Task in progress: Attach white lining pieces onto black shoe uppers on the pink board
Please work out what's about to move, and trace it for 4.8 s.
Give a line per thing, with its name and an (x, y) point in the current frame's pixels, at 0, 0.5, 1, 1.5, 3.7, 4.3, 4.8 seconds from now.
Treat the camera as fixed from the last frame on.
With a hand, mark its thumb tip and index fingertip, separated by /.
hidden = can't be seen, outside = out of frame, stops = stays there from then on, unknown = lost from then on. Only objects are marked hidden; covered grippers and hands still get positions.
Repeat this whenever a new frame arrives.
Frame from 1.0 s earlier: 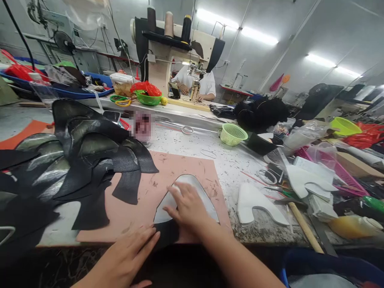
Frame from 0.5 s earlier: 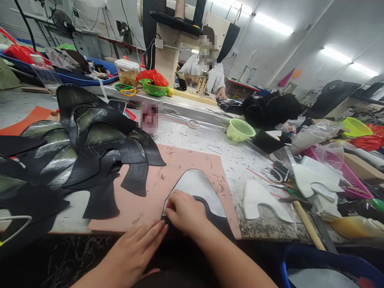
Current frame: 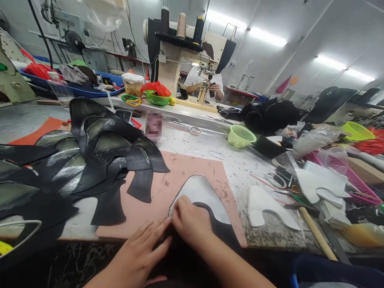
black shoe upper with white lining: (199, 196) (193, 193) (207, 196) (213, 205) hidden hidden hidden
black shoe upper: (109, 146) (109, 146) (109, 146) (109, 146) (119, 137) (218, 190) (218, 190)
white lining piece: (263, 201) (263, 201) (263, 201) (263, 201) (263, 201) (264, 203) (291, 206)
left hand: (164, 268)/(171, 239) (196, 192)/(195, 194) (207, 193)/(202, 180) (220, 220)/(218, 191) (107, 129)/(104, 126) (244, 200)/(244, 179) (273, 223)/(272, 225)
right hand: (177, 206)/(174, 210) (196, 186)/(194, 182) (227, 188)/(223, 189) outside/(247, 286) (264, 193)/(262, 190) (268, 198)/(267, 198) (266, 192)/(259, 194)

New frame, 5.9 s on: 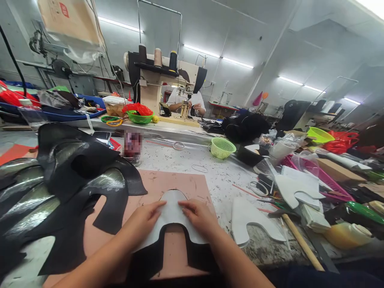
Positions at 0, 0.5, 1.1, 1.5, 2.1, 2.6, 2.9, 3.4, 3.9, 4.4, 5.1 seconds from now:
black shoe upper: (174, 226) (174, 218) (174, 218) (174, 220) (189, 224) (178, 223) (168, 226) (162, 246) (174, 231) (172, 231) (152, 259)
white lining piece: (173, 208) (173, 207) (172, 207) (176, 209) (187, 211) (175, 209) (167, 214) (166, 218) (177, 210) (176, 210) (178, 207)
left hand: (159, 212)/(165, 201) (160, 211)/(167, 204) (160, 211)/(164, 204) (167, 204)/(170, 208) (183, 217)/(191, 206) (177, 191)/(180, 190) (166, 217)/(169, 201) outside/(157, 283) outside outside outside
right hand: (184, 211)/(176, 204) (184, 209)/(176, 201) (183, 207)/(176, 201) (183, 208)/(176, 205) (204, 230)/(199, 228) (201, 226)/(197, 227) (172, 204)/(165, 194) (161, 234)/(162, 198) (143, 260)/(148, 251) (143, 259)/(149, 259) (146, 250)/(152, 238)

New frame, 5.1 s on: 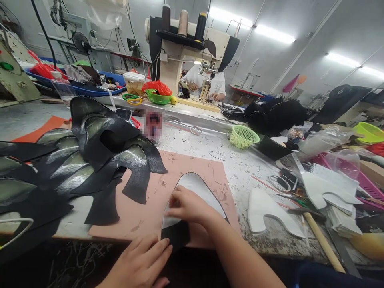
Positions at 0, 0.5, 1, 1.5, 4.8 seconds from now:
black shoe upper: (183, 227) (203, 210) (203, 210) (195, 202) hidden
left hand: (170, 271)/(173, 249) (169, 272)/(173, 249) (167, 271)/(172, 250) (168, 255)/(171, 236) unknown
right hand: (166, 218)/(171, 209) (166, 221)/(173, 208) (163, 228)/(172, 214) (207, 172)/(202, 173) unknown

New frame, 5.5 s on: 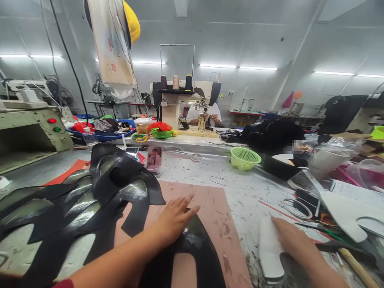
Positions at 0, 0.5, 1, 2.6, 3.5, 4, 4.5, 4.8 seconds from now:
black shoe upper: (189, 236) (183, 226) (183, 226) (183, 226) (183, 226) (183, 226) (187, 243) (188, 245)
white lining piece: (270, 238) (280, 234) (282, 232) (242, 287) (182, 231) (182, 220) stops
left hand: (184, 216)/(198, 205) (272, 234)/(263, 218) (267, 240)/(263, 222) outside (173, 237)/(179, 217) (173, 230)/(179, 221) (174, 227)/(179, 219) (173, 235)/(178, 225)
right hand: (283, 230)/(270, 216) (279, 227)/(271, 217) (280, 228)/(270, 217) (269, 241)/(240, 221) (200, 239)/(193, 230) (198, 230)/(190, 220) stops

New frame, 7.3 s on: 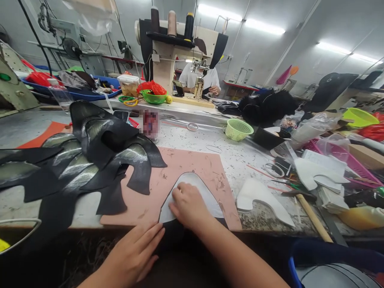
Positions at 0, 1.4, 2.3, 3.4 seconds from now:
black shoe upper: (177, 226) (195, 206) (196, 205) (194, 200)
left hand: (150, 247)/(164, 232) (148, 247)/(159, 240) (149, 245)/(161, 238) (194, 182)/(194, 179)
right hand: (171, 204)/(173, 199) (165, 218)/(165, 221) (169, 215)/(168, 218) (211, 179)/(206, 180)

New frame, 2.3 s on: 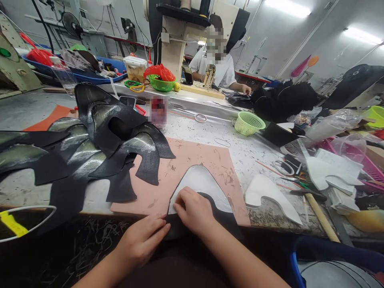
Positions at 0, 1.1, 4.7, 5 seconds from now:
black shoe upper: (107, 113) (107, 113) (98, 114) (122, 87)
left hand: (159, 233)/(170, 227) (202, 174)/(202, 172) (89, 106)/(91, 119) (122, 86)/(113, 79)
right hand: (177, 205)/(176, 208) (220, 172)/(214, 173) unknown

